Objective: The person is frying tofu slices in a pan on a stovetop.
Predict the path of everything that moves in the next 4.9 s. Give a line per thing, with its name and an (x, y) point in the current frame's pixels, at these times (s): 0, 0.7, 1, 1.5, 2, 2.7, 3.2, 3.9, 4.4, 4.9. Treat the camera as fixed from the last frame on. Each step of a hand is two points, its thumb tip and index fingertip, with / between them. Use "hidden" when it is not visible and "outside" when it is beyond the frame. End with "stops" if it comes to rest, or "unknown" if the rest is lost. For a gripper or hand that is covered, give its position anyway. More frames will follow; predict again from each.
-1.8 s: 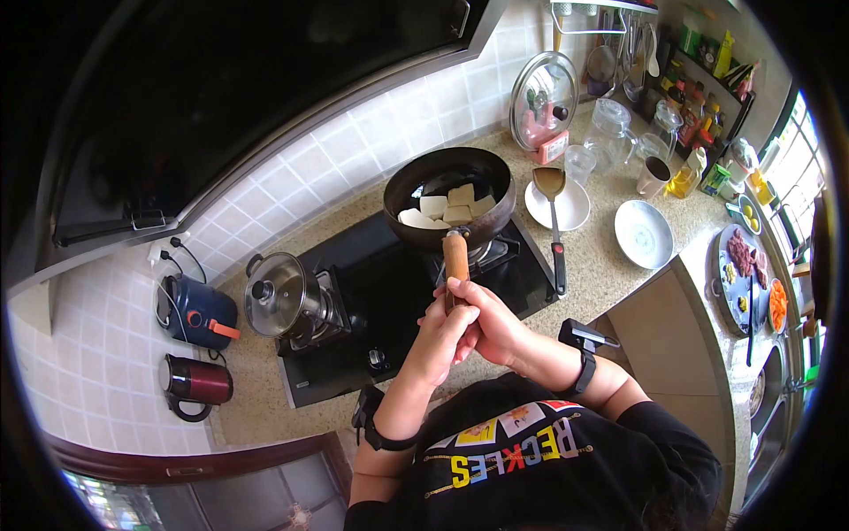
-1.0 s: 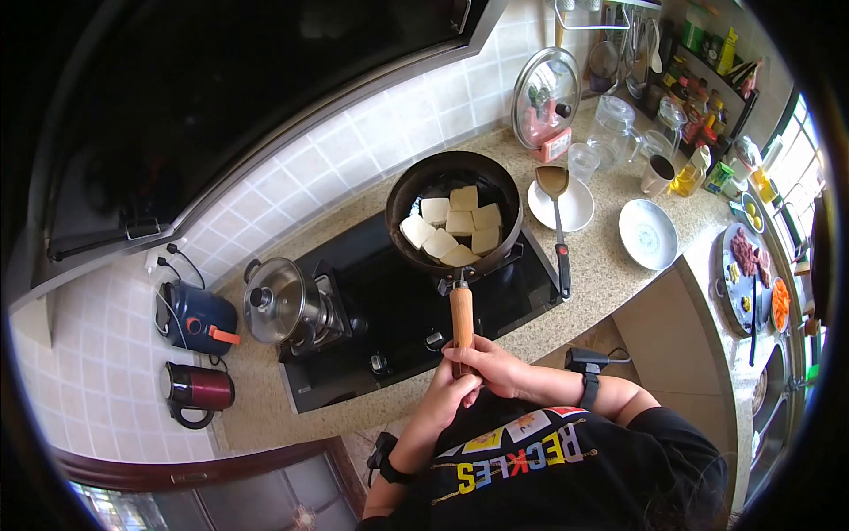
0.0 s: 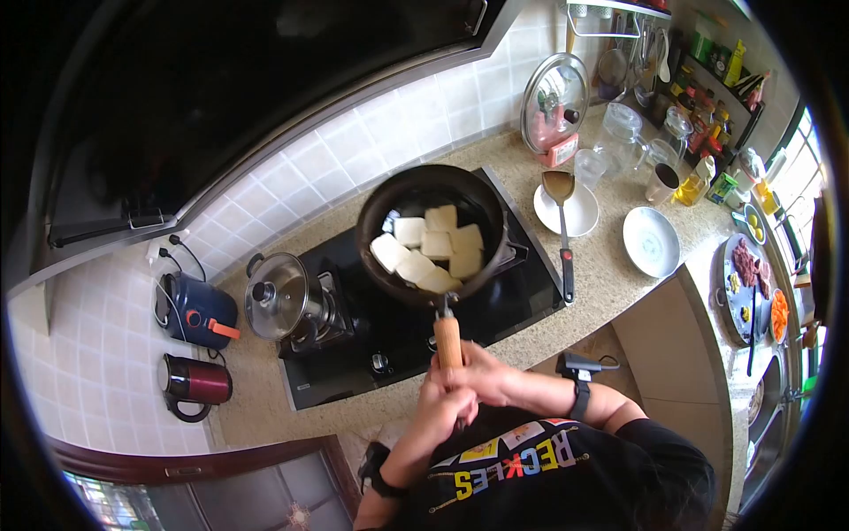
black frying pan with wooden handle: (431, 234) (450, 199) (448, 239) (453, 234) (452, 213) (453, 211) (449, 214) (461, 214) stops
square tofu slice: (440, 219) (465, 196) (490, 212) (495, 204) (489, 211) (487, 210) (484, 212) (495, 209) stops
left hand: (472, 383)/(468, 360) (479, 344)/(476, 325) (464, 403)/(461, 366) (465, 393)/(461, 353) (468, 357)/(467, 337) (462, 353)/(464, 335) (470, 350)/(468, 331) (478, 365)/(476, 340) (480, 370)/(479, 354) (481, 369)/(480, 357)
right hand: (438, 372)/(434, 361) (449, 326)/(449, 320) (433, 383)/(434, 370) (436, 369)/(439, 360) (440, 335)/(442, 327) (435, 331)/(439, 323) (441, 326)/(445, 321) (453, 345)/(455, 335) stops

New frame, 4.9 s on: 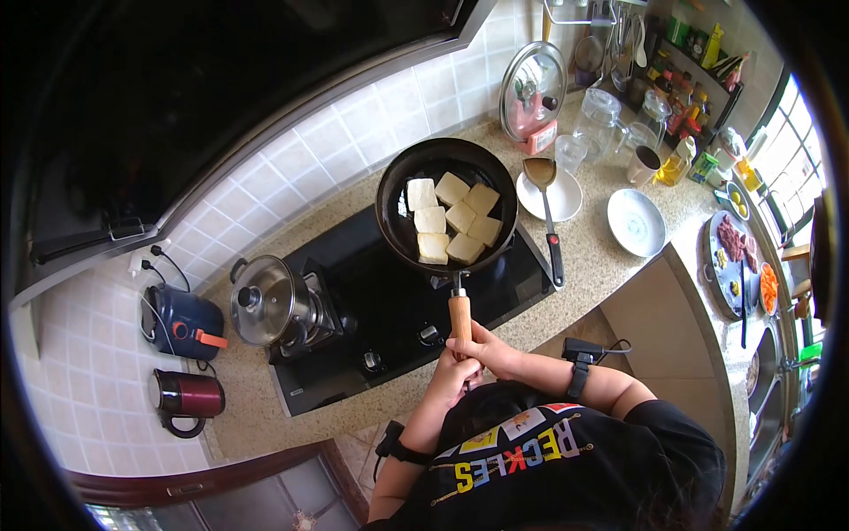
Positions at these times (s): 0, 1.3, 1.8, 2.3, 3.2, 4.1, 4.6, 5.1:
left hand: (478, 358)/(475, 347) (479, 340)/(470, 324) (483, 341)/(475, 334) (487, 341)/(478, 330) (483, 340)/(474, 330) (478, 337)/(468, 327) (467, 339)/(460, 324) (465, 339)/(457, 323)
right hand: (449, 339)/(449, 327) (452, 338)/(453, 328) (455, 341)/(455, 330) (456, 341)/(455, 331) (454, 340)/(453, 328) (448, 333)/(448, 324) (433, 322)/(433, 327) (434, 318)/(427, 325)

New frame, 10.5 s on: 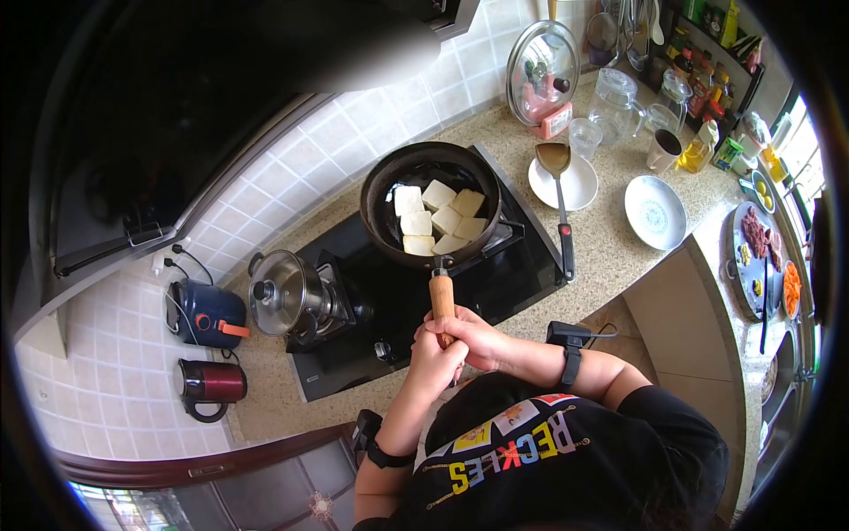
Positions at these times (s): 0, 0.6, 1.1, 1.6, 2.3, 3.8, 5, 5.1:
black frying pan with wooden handle: (430, 203) (429, 203) (430, 204) (440, 203) (435, 197) (438, 197) (441, 184) (442, 184)
square tofu slice: (467, 203) (466, 202) (466, 200) (483, 201) (478, 193) (470, 181) (471, 173) (473, 171)
left hand: (461, 338)/(453, 318) (461, 337)/(452, 314) (463, 335)/(457, 320) (454, 324)/(453, 322) (449, 317)/(453, 309) (465, 346)/(471, 335) (459, 335)/(460, 325) (459, 335)/(461, 326)
right hand: (432, 317)/(426, 318) (430, 316)/(427, 318) (427, 318)/(428, 318) (425, 297)/(428, 309) (425, 283)/(429, 301) (437, 318)/(456, 317) (430, 314)/(440, 305) (433, 314)/(441, 306)

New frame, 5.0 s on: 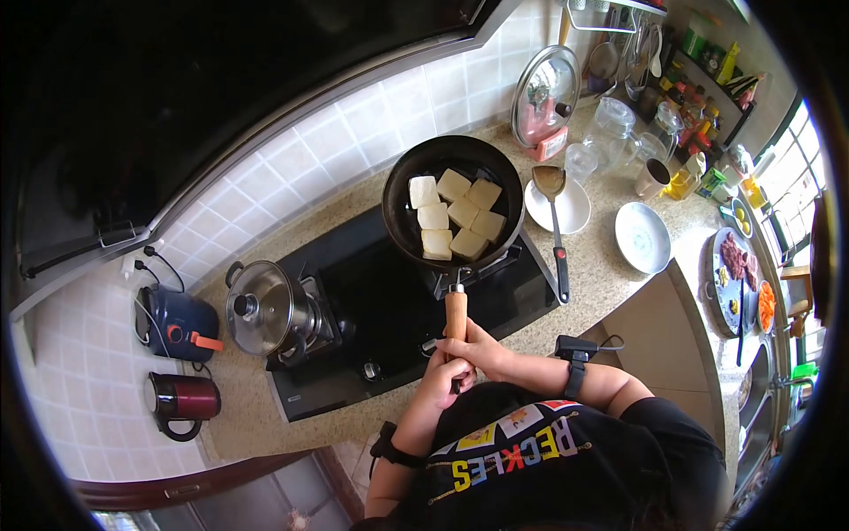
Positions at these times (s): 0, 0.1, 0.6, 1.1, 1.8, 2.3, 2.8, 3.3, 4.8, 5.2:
black frying pan with wooden handle: (452, 203) (453, 203) (465, 203) (470, 207) (456, 208) (444, 212) (438, 212) (441, 208) (431, 211) (430, 213)
metal spatula with black handle: (556, 228) (556, 228) (556, 228) (558, 227) (589, 207) (581, 201) (532, 192) (516, 184) (509, 219) (476, 238)
square tofu slice: (484, 194) (485, 193) (487, 194) (486, 194) (481, 194) (476, 202) (473, 205) (476, 205) (444, 211) (435, 214)
left hand: (466, 359)/(467, 348) (467, 359)/(467, 349) (472, 355)/(468, 345) (494, 350)/(487, 346) (492, 330)/(488, 329) (474, 344)/(464, 339) (461, 345)/(452, 341) (465, 342)/(455, 341) (478, 340)/(472, 336) (479, 342)/(473, 337)
right hand: (439, 338)/(445, 328) (441, 338)/(446, 329) (566, 287)/(580, 276) (553, 289)/(568, 274) (595, 288)/(596, 285) (609, 293)/(615, 285) (585, 238)/(588, 218) (579, 211)/(579, 202) (556, 218)/(548, 202) (533, 276)/(528, 266)

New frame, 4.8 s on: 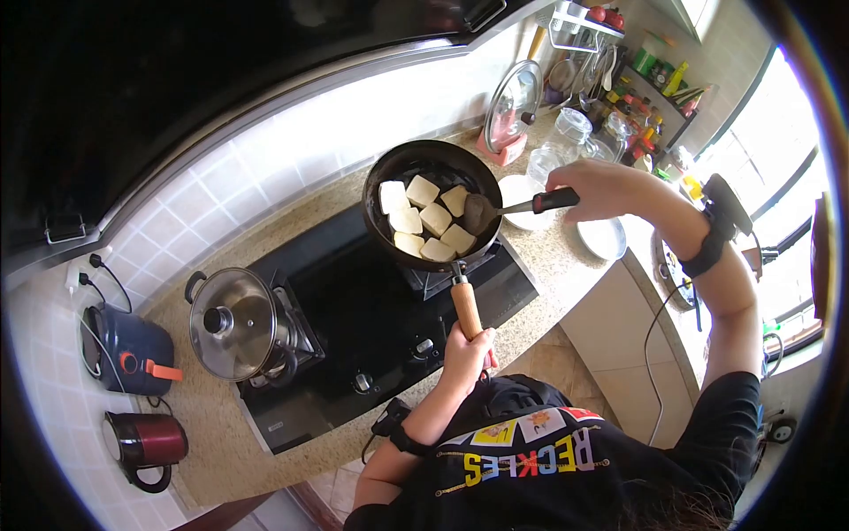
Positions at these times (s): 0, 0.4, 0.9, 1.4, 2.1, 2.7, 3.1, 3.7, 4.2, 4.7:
metal spatula with black handle: (517, 207) (497, 223) (490, 229) (491, 223) (500, 197) (502, 202) (505, 204) (518, 176) (507, 165) (508, 174)
square tofu slice: (455, 200) (455, 201) (443, 196) (440, 186) (443, 183) (457, 191) (466, 200) stops
right hand: (574, 200)/(561, 188) (565, 248)/(558, 241) (548, 282)/(533, 251) (543, 260)/(539, 239) (552, 227)/(549, 221) (557, 222)/(553, 231) (566, 227)/(558, 235) (574, 202)/(551, 183) (564, 175)/(536, 167) (564, 182)/(542, 174)

